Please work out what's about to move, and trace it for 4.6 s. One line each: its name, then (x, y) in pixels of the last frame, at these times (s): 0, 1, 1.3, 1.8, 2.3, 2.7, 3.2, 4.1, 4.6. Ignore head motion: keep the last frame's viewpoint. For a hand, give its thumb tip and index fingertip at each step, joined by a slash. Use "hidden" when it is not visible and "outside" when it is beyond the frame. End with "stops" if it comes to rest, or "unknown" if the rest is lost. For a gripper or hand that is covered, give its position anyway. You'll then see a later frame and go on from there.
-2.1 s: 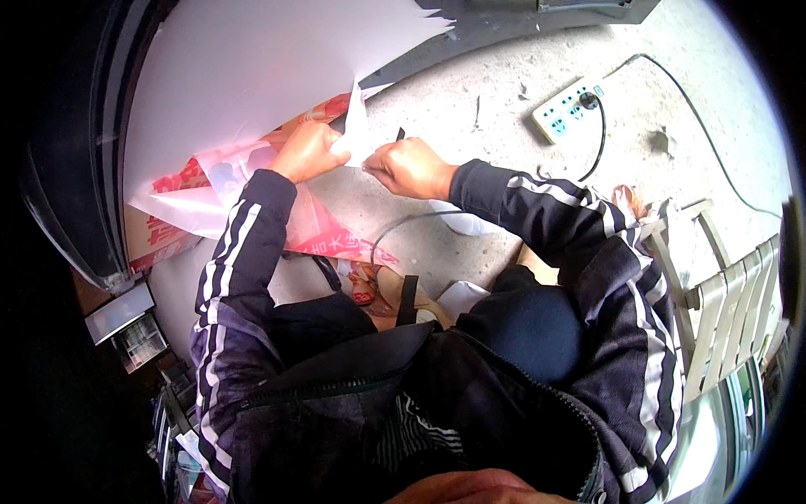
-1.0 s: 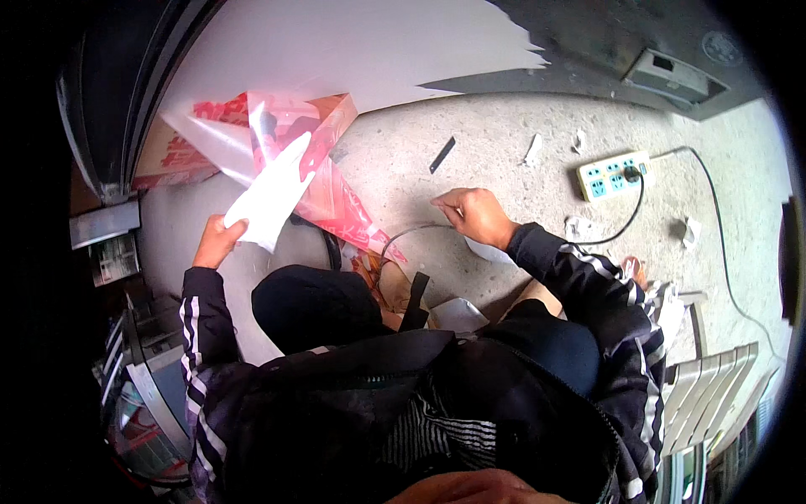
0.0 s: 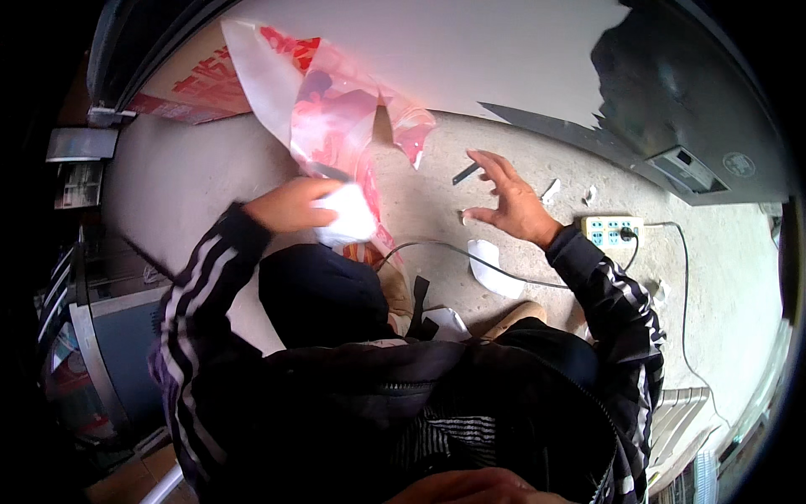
torn white sticker piece: (345, 214) (488, 207) (489, 212) (466, 217) (464, 214) (472, 217) (460, 236) (484, 239) (539, 263)
red and pink printed vinyl film: (334, 120) (328, 100) (330, 105) (297, 118) (291, 143) (305, 161) (309, 190) (204, 177) (226, 101)
left hand: (334, 216)/(344, 196) (415, 85)/(399, 80) (396, 99)/(382, 100) (321, 133)/(313, 141) (277, 175)/(276, 166) (287, 178)/(283, 156) (282, 170)/(289, 170) (173, 119)/(170, 114) (174, 90)/(181, 77)
right hand: (470, 201)/(469, 163) (501, 204)/(501, 201) (502, 213)/(502, 210) (477, 215)/(476, 211) (474, 210)/(474, 209) (482, 211)/(482, 211) (459, 242)/(449, 228) (472, 236)/(467, 241) (534, 257)/(528, 234)

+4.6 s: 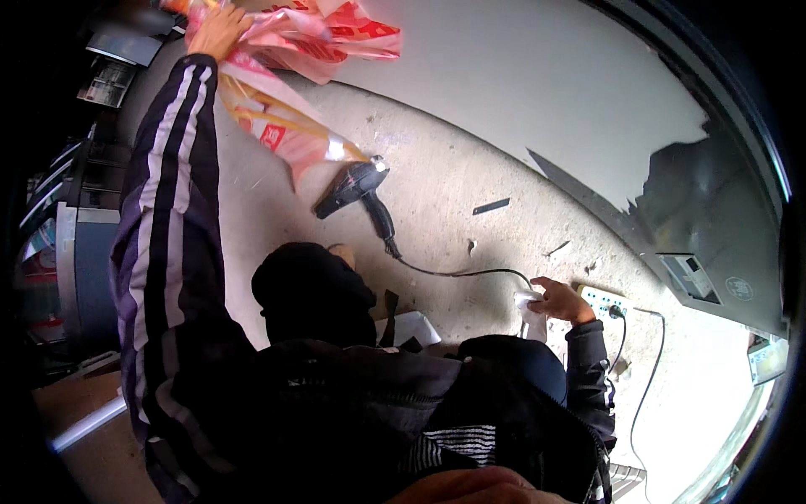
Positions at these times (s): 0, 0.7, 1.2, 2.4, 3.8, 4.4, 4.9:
torn white sticker piece: (531, 312) (371, 98) (297, 151) hidden (314, 211) (333, 164) hidden
red and pink printed vinyl film: (283, 57) (343, 124) (301, 129) (317, 139) (314, 121) (320, 127) (323, 129)
left hand: (235, 28)/(246, 17) (301, 184)/(297, 176) (287, 205)/(285, 201) (316, 30)/(306, 31) (322, 115)/(324, 111) (316, 131)/(330, 140) (346, 153)/(351, 153)
right hand: (529, 305)/(530, 282) (357, 89)/(392, 94) (301, 148)/(305, 123) (309, 173)/(314, 159) (319, 213)/(322, 203) (330, 166)/(363, 156) (344, 169)/(346, 159)

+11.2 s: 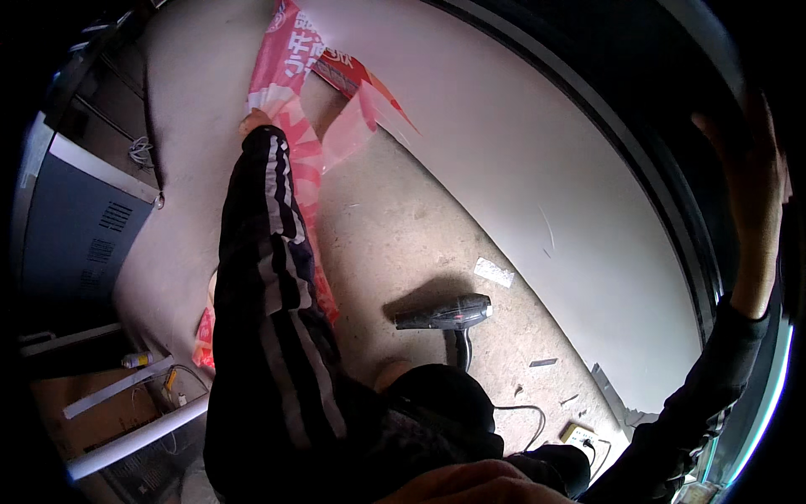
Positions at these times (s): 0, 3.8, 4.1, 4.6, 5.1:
red and pink printed vinyl film: (287, 126) (315, 247) stops
left hand: (248, 124)/(239, 115) (350, 257)/(363, 245) (415, 328)/(424, 318) (492, 413)/(472, 431) (431, 366)/(428, 371)

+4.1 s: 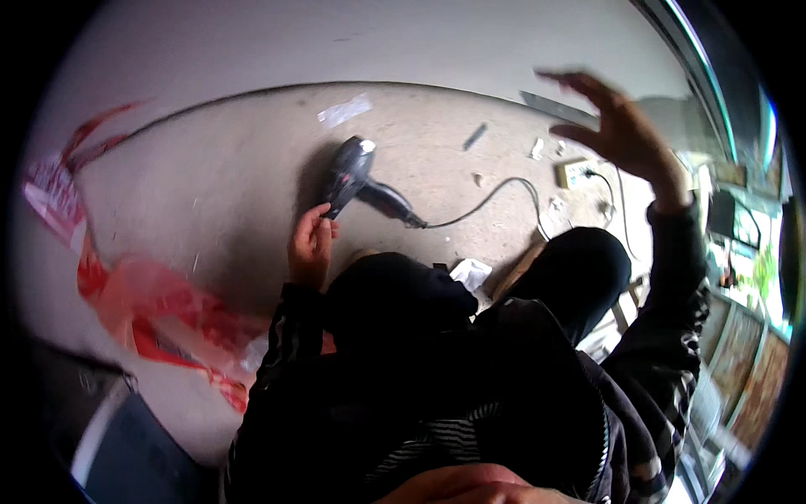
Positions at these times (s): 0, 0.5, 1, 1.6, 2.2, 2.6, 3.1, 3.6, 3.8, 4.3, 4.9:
black hair dryer: (350, 174) (350, 174) (350, 174) (330, 179) (523, 109) (665, 118) (682, 165) (685, 167) (680, 162) stops
left hand: (326, 223)/(327, 207) (455, 236)/(460, 268) (384, 234)/(388, 238) (320, 229)/(295, 208) (466, 154)/(462, 138) (649, 101)/(618, 79) (674, 91)/(654, 74) (605, 62)/(633, 51) (588, 59)/(623, 48) (568, 55)/(615, 38) (566, 56)/(613, 44)
right hand: (556, 137)/(544, 80) (591, 297)/(583, 283) (551, 239)/(545, 235) (357, 202)/(356, 195) (539, 161)/(539, 150) (635, 160)/(635, 155) (644, 186)/(645, 184) (648, 175)/(653, 178) (641, 176)/(646, 176) (632, 168)/(643, 165) (633, 166)/(648, 165)

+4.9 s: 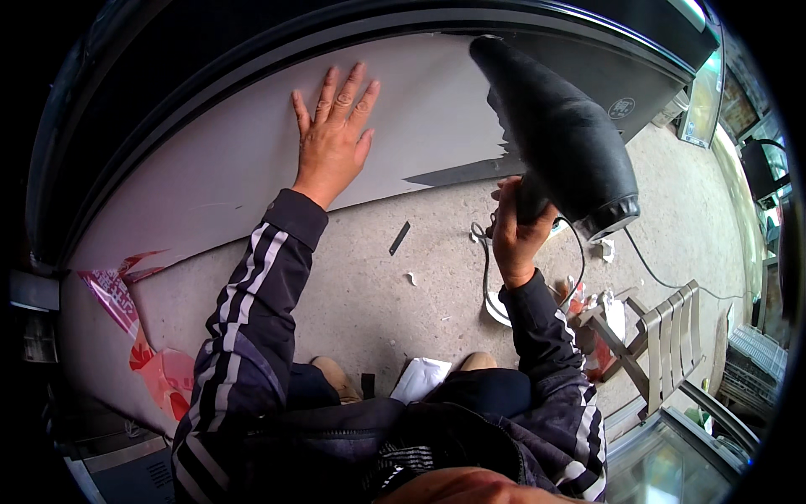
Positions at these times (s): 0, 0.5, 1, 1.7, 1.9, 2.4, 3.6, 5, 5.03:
black hair dryer: (563, 136) (561, 136) (588, 140) (587, 136) (557, 152) (569, 140) (562, 142) (558, 127) (557, 127)
right hand: (502, 190)/(523, 175) (503, 193)/(528, 173) (534, 193)/(541, 193) (529, 188)/(541, 181) (508, 209)/(524, 202) (508, 194)/(530, 179) (524, 212)/(537, 196) (499, 191)/(520, 170) (497, 191)/(518, 171)

